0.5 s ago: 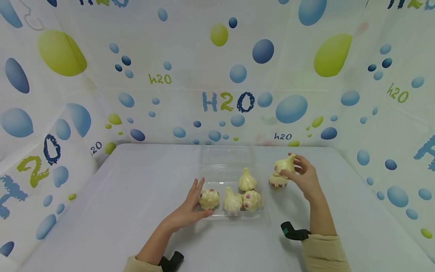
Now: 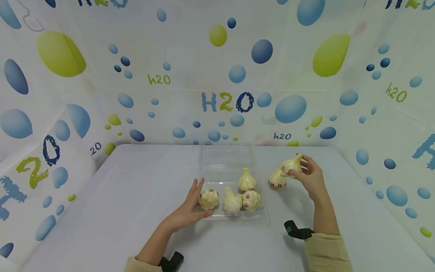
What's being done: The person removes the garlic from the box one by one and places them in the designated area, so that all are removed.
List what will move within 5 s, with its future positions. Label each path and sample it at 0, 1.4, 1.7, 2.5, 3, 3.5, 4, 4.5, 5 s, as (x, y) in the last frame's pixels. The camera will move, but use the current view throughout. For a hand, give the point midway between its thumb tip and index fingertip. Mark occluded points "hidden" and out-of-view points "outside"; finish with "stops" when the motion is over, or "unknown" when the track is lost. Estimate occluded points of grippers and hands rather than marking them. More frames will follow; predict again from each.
garlic bulb: (292, 167) (297, 179) stops
right hand: (288, 161) (294, 175) (294, 176) (293, 176) (296, 172) (300, 169) (304, 163) (297, 160) (287, 158)

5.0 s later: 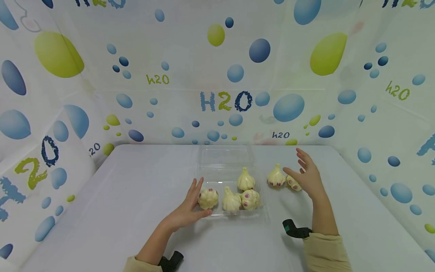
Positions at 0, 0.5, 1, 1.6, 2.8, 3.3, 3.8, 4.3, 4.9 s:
garlic bulb: (246, 181) (246, 181) (246, 181) (246, 181) (244, 181) (241, 181) (241, 180) (242, 178) (251, 173)

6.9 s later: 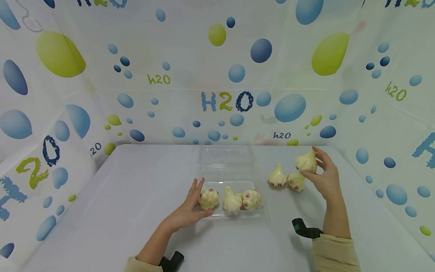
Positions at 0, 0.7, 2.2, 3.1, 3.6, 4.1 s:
garlic bulb: (307, 163) (319, 169) (313, 179) stops
right hand: (303, 159) (316, 165) (310, 177) (308, 173) (310, 163) (301, 159)

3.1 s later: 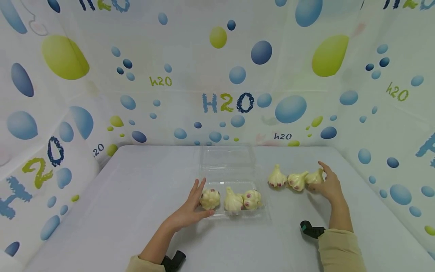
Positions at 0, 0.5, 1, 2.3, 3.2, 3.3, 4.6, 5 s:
right hand: (309, 174) (311, 163) (302, 159) (257, 160) (225, 166) (222, 167) (199, 186) (197, 189)

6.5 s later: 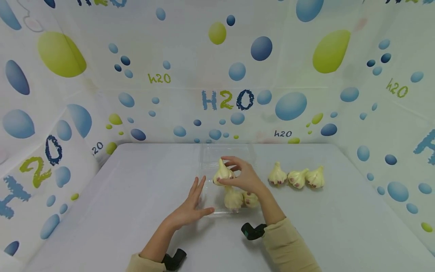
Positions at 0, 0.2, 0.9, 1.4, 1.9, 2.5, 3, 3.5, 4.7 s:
garlic bulb: (224, 175) (228, 174) (250, 171) (263, 174) (273, 177) (281, 181) (284, 186) (283, 190) (282, 190)
right hand: (215, 169) (219, 167) (243, 166) (256, 168) (267, 171) (276, 176) (277, 182) (276, 184) (279, 181)

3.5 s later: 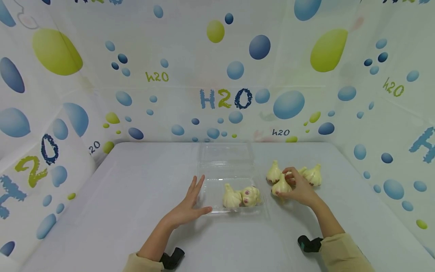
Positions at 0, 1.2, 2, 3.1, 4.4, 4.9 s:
right hand: (274, 183) (277, 180) (270, 172) (239, 178) (220, 194) (218, 199)

